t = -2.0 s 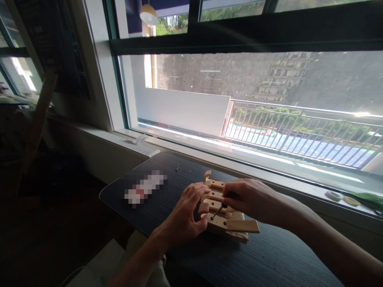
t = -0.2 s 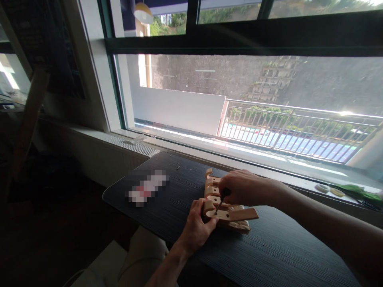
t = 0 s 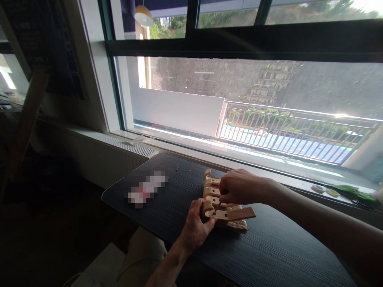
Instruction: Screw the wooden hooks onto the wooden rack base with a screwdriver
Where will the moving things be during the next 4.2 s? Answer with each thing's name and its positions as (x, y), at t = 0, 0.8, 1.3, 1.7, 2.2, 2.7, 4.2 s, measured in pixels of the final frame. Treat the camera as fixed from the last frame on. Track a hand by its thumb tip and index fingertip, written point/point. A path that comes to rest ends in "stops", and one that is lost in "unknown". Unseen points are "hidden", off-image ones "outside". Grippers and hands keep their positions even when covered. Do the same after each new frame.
right hand: (223, 198)/(224, 198) (229, 200)/(227, 202) (225, 203)/(228, 203) (227, 205)/(221, 203) (222, 206)/(222, 204) (224, 207)/(223, 207) (225, 204)/(217, 198)

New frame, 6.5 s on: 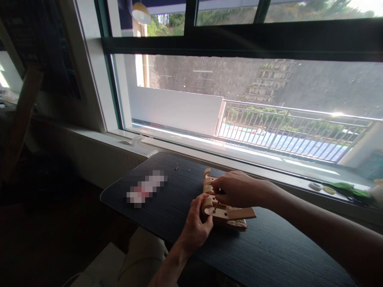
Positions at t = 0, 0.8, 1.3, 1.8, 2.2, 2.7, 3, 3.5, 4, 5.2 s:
small black-handled screwdriver: (218, 203) (222, 198) (220, 199) (219, 200) (221, 199) stops
right hand: (219, 197)/(221, 199) (230, 200)/(220, 197) (223, 198)/(220, 200) (222, 197)/(220, 194) (225, 195)/(224, 198) (228, 195)/(223, 197) (229, 197)/(220, 197) (225, 196)/(220, 196) (224, 194)/(224, 197) (227, 200)/(224, 205)

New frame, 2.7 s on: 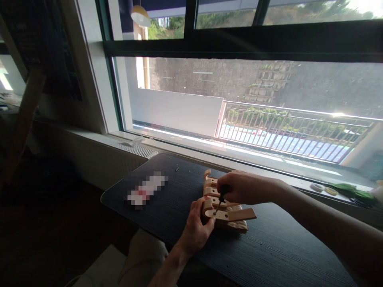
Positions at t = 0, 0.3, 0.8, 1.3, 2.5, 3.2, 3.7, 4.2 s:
right hand: (228, 197)/(223, 199) (229, 198)/(220, 199) (225, 198)/(220, 197) (224, 195)/(224, 198) (227, 201)/(224, 206) (226, 192)/(221, 200) stops

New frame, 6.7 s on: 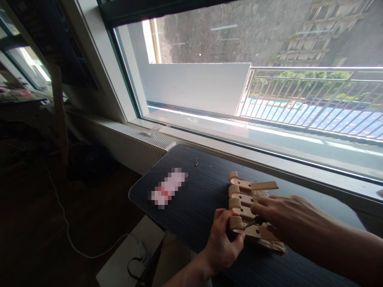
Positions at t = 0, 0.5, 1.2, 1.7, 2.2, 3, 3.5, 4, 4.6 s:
small black-handled screwdriver: (255, 222) (256, 223) (257, 222) (252, 226) (251, 228) (249, 232) stops

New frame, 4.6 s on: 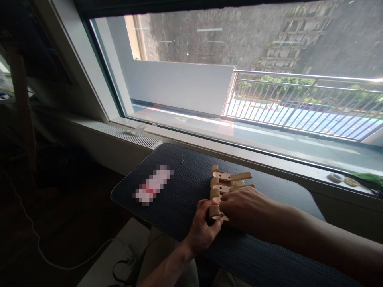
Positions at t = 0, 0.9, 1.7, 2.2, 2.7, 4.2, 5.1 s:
small black-handled screwdriver: (224, 214) (226, 211) (228, 213) (227, 209) (228, 208) (232, 210) (232, 210)
right hand: (228, 215)/(226, 218) (231, 211)/(233, 214) (239, 210)/(231, 213) (231, 208)/(232, 211) (230, 209)/(234, 212) (243, 210)/(235, 214) (244, 211)/(235, 214)

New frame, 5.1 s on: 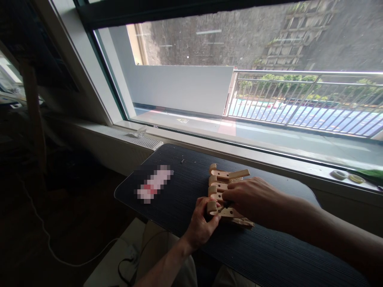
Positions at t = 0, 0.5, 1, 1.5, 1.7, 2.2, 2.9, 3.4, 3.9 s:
right hand: (238, 205)/(230, 208) (232, 202)/(229, 208) (228, 203)/(226, 208) (237, 204)/(233, 209) (234, 202)/(234, 206) (232, 203)/(226, 209) (228, 201)/(223, 204) stops

